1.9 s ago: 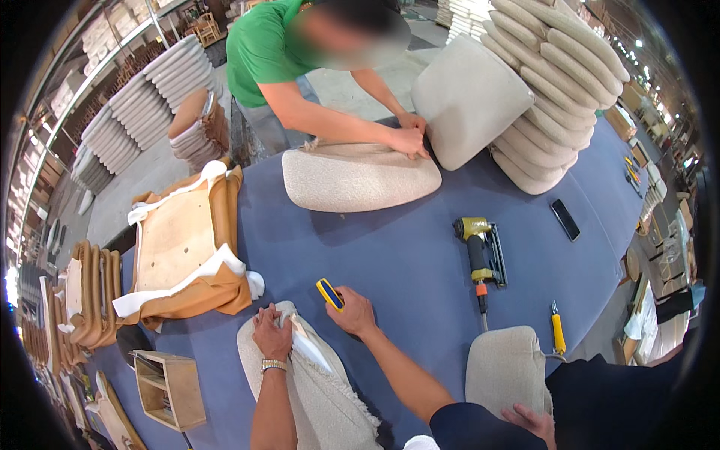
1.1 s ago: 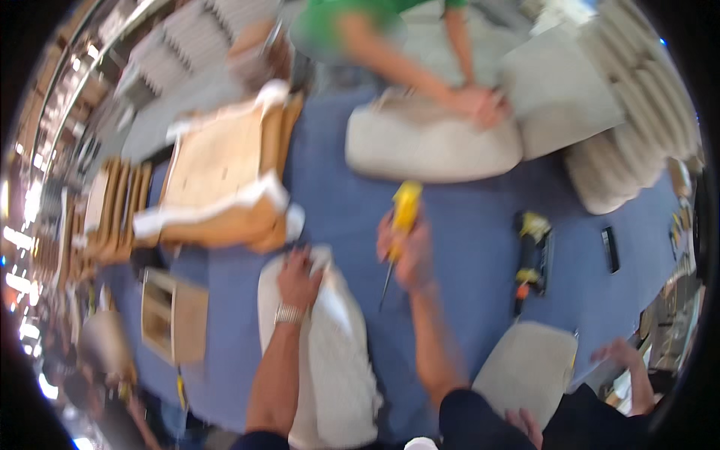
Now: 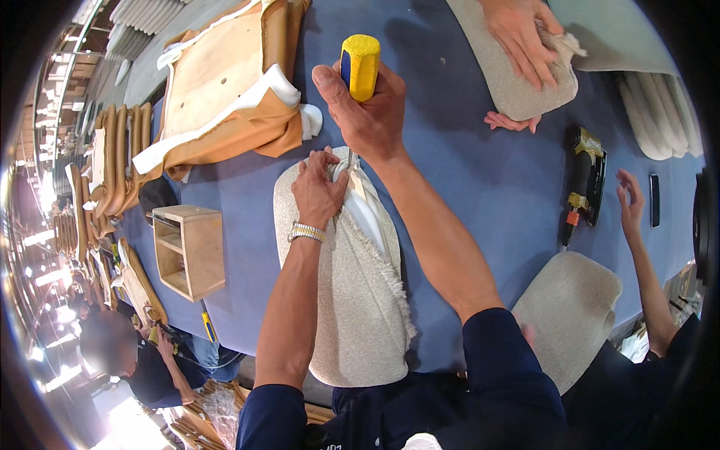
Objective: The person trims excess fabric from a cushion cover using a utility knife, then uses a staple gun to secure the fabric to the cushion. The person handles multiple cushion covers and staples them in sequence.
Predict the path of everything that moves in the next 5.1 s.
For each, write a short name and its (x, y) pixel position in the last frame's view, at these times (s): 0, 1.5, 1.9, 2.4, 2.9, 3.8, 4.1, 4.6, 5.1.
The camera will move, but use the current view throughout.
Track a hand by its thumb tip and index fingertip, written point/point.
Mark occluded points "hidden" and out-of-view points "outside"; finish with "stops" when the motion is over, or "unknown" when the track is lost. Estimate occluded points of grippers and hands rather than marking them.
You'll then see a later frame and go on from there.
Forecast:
beige fabric-covered cushion with frayed open edge: (347, 276) (346, 273) (349, 278) (347, 264) (337, 263) (342, 263) stops
long screwdriver with yellow handle: (358, 90) (380, 98) (357, 109) (431, 166) (458, 197) (417, 231) (412, 231) stops
left hand: (342, 174)/(332, 163) (343, 175)/(335, 157) (345, 172)/(337, 157) (337, 163)/(323, 145) (295, 181)/(282, 165) (317, 177)/(302, 159) stops
right hand: (311, 75)/(322, 73) (336, 92)/(352, 91) (307, 103)/(327, 97) (384, 163)/(390, 143) (418, 213)/(412, 198) (408, 279)/(403, 266) (409, 277)/(403, 260) stops

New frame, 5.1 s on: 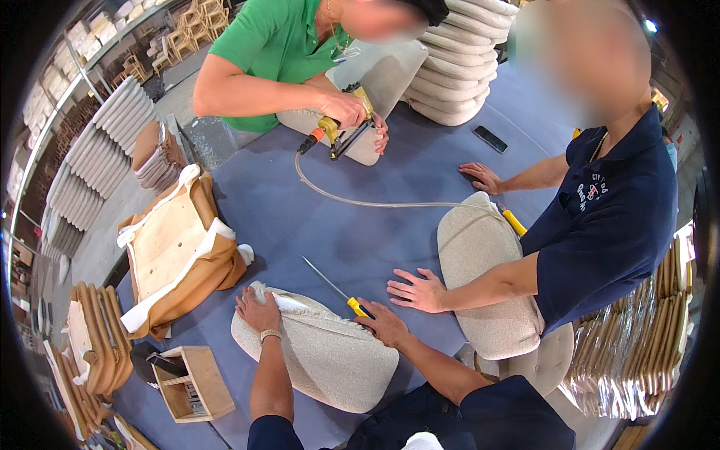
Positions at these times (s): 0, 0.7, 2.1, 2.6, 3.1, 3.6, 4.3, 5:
beige fabric-covered cushion with frayed open edge: (317, 348) (318, 349) (281, 409) (282, 397) (280, 403) (286, 398) (288, 383) (306, 365)
long screwdriver with yellow handle: (345, 297) (346, 297) (360, 318) (378, 323) (369, 326) stops
left hand: (266, 294)/(250, 288) (266, 294)/(250, 288) (204, 397)/(184, 387) (201, 385)/(185, 374) (193, 388)/(178, 376) (194, 380)/(175, 359) (194, 346)/(202, 332) (242, 352)/(243, 347)
right hand: (366, 329)/(354, 320) (366, 329)/(354, 319) (377, 330)/(368, 321) (392, 345)/(385, 332) (377, 351)/(371, 334) stops

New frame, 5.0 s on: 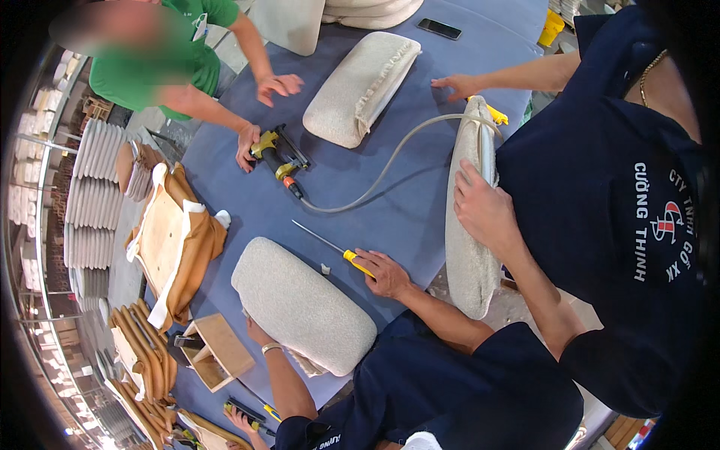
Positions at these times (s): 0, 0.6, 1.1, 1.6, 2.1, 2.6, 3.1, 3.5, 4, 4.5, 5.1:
long screwdriver with yellow handle: (342, 251) (340, 252) (340, 252) (340, 252) (340, 252) (340, 252) (340, 252) (340, 252) (340, 252) (342, 259) (307, 341)
left hand: (251, 310)/(253, 305) (256, 277)/(242, 269) (264, 267)/(254, 262) (269, 270)/(259, 264) (266, 272)/(257, 264) (266, 273)/(257, 266) (267, 273)/(259, 267) (269, 272)/(260, 266) (266, 280)/(259, 274) (271, 317)/(285, 319) (269, 312)/(280, 312)

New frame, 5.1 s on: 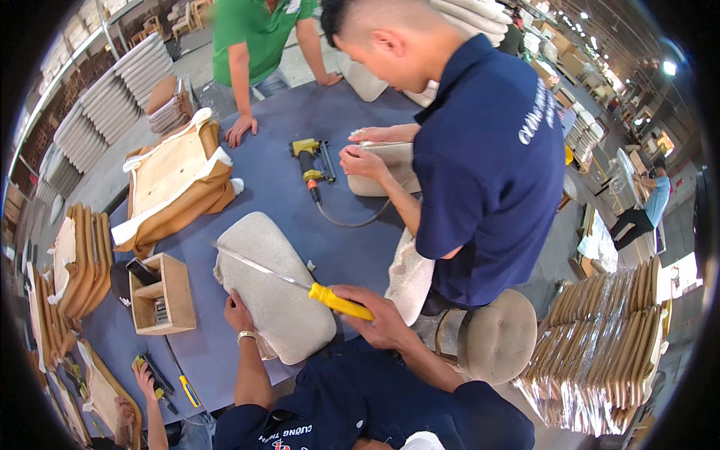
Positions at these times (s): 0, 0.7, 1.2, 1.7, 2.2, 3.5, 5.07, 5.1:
beige fabric-covered cushion with frayed open edge: (276, 288) (301, 310) (301, 310) (301, 310) (269, 306) outside (603, 260) (604, 253)
long screwdriver with yellow handle: (309, 288) (593, 252) (492, 191) hidden hidden hidden (487, 180) (487, 180)
left hand: (231, 289)/(239, 296) (240, 312)/(241, 311) (332, 359)/(318, 360) (332, 384)/(319, 387) (349, 310)/(325, 285) outside (578, 267)/(584, 263) (578, 261)/(583, 258)
right hand: (345, 316)/(338, 289) (584, 261)/(593, 252) (486, 208)/(491, 199) (464, 173)/(461, 159) (474, 166)/(472, 149) (461, 424)/(440, 410) (598, 271)/(600, 257) (598, 264)/(600, 250)

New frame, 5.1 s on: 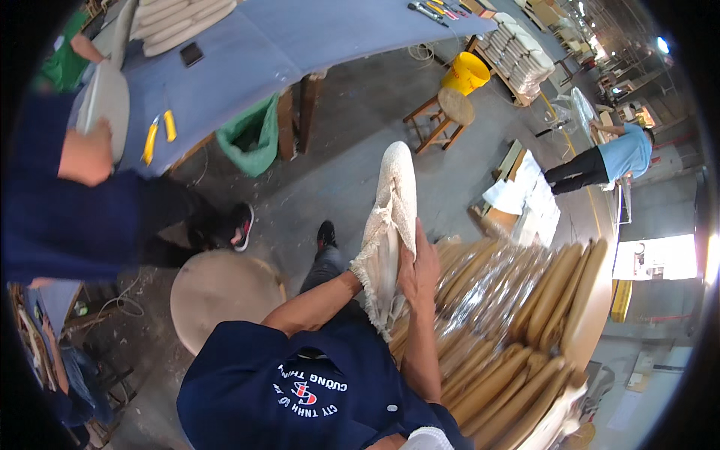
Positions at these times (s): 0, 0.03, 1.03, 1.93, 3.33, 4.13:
beige fabric-covered cushion with frayed open edge: (388, 234) (396, 218) (386, 5) outside (383, 5) outside
left hand: (383, 231)/(406, 226) (387, 221)/(408, 217) (367, 22)/(375, 22) (338, 14)/(339, 20) (394, 6)/(388, 3) (383, 29)/(356, 39)
right hand: (403, 250)/(419, 222) (409, 236)/(423, 208) (386, 12)/(382, 3) (354, 2)/(356, 7) (402, 8)/(400, 11) (390, 20)/(376, 12)

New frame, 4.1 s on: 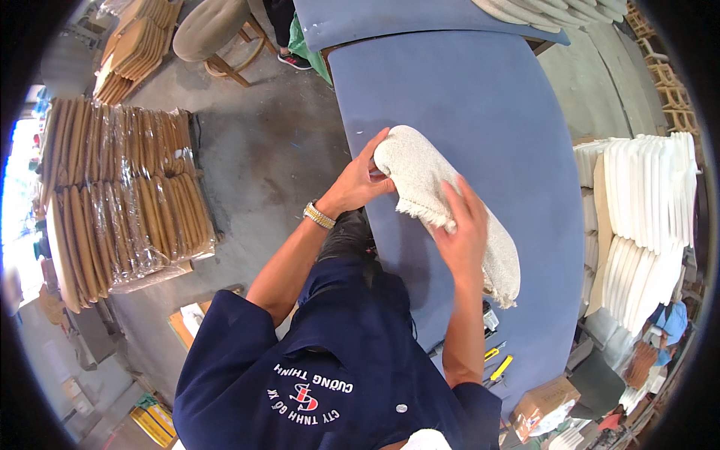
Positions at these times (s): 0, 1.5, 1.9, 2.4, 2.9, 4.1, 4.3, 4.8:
beige fabric-covered cushion with frayed open edge: (446, 208) (472, 194) (481, 183) (471, 188) (487, 216) (471, 229) (475, 238) (477, 242)
yellow utility knife: (493, 352) (493, 352) (493, 352) (493, 352) (493, 352) (505, 333) (470, 295) (439, 290)
left hand: (401, 186)/(388, 133) (427, 108)/(417, 99) (429, 87)/(426, 86) (421, 89)/(422, 89) (439, 161)/(460, 124) (412, 246)/(410, 235) (420, 245)/(413, 243) (420, 252)/(414, 247)
right hand: (440, 223)/(449, 186) (438, 117)/(442, 111) (441, 102)/(444, 96) (436, 102)/(440, 102) (465, 145)/(465, 140) (506, 320)/(512, 317) (454, 288)/(463, 277) (422, 282)/(429, 278)

